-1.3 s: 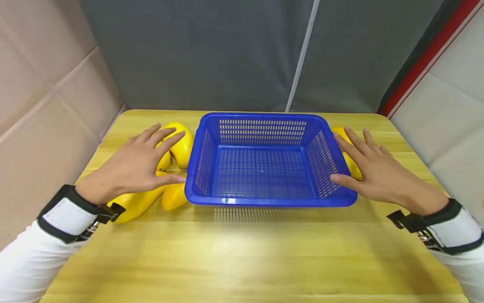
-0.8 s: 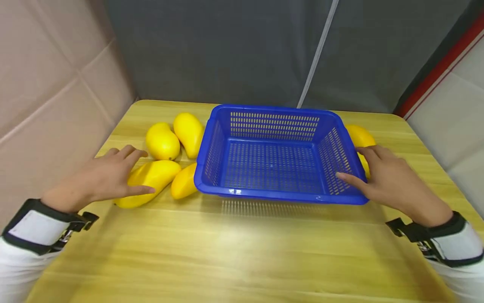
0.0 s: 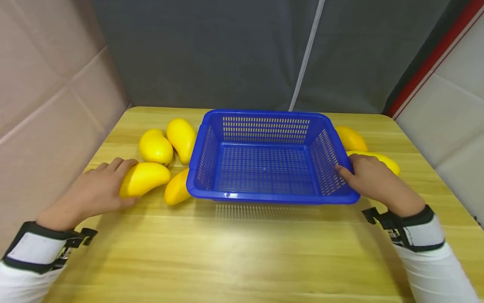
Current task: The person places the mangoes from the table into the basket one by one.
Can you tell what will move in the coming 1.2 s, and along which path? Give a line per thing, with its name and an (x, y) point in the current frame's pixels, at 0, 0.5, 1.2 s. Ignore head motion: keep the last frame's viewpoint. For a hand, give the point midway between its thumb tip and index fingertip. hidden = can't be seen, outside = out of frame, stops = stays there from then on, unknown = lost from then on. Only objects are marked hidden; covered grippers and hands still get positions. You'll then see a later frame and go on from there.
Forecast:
large yellow mango: (141, 179) (166, 135) (224, 113)
left hand: (133, 180) (157, 137) (214, 115)

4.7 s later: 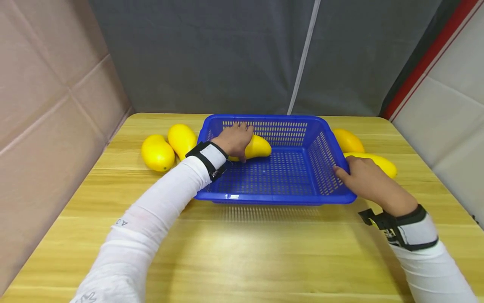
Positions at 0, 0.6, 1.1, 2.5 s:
left hand: (249, 145) (245, 146) (246, 144) (198, 125)

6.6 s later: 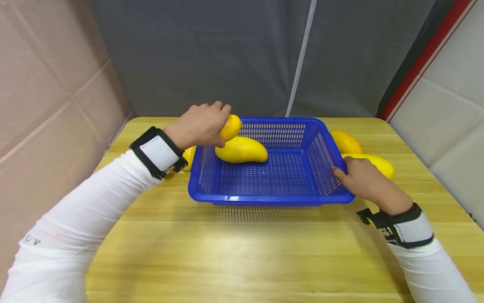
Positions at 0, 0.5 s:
small orange-yellow mango: (225, 128) (251, 123)
left hand: (225, 129) (250, 123)

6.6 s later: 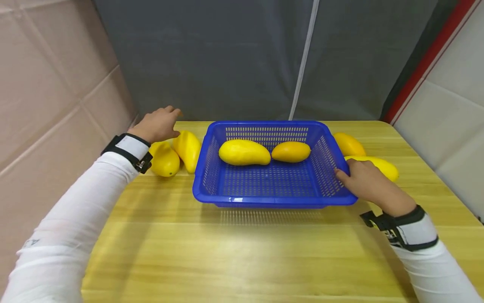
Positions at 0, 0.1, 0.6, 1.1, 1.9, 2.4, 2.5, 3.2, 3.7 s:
large yellow mango: (188, 150) (188, 150) (188, 150) (192, 152) (195, 148) (199, 140) (199, 133) (194, 108) (227, 112)

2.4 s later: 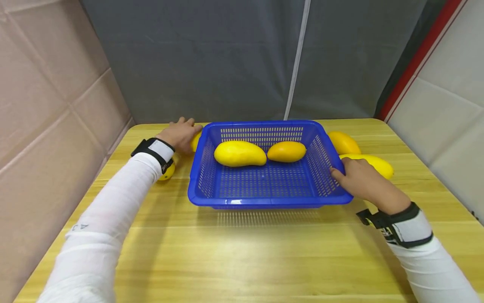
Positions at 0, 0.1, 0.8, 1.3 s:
large yellow mango: (194, 141) (193, 135) (188, 109) (221, 112)
left hand: (197, 141) (194, 135) (185, 107) (216, 110)

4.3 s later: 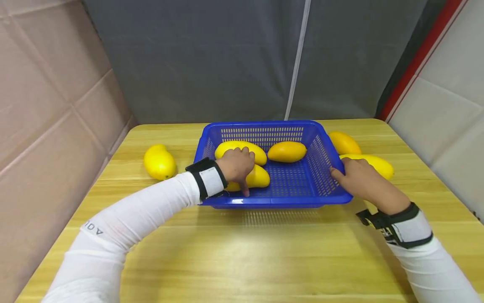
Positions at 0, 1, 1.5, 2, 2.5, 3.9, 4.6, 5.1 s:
plump yellow mango: (160, 162) (160, 162) (160, 162) (160, 162) (160, 162) (163, 164) (164, 135) (183, 114)
left hand: (247, 179) (229, 148) (193, 133) (156, 141) (147, 157) (163, 164) (159, 137) (179, 117)

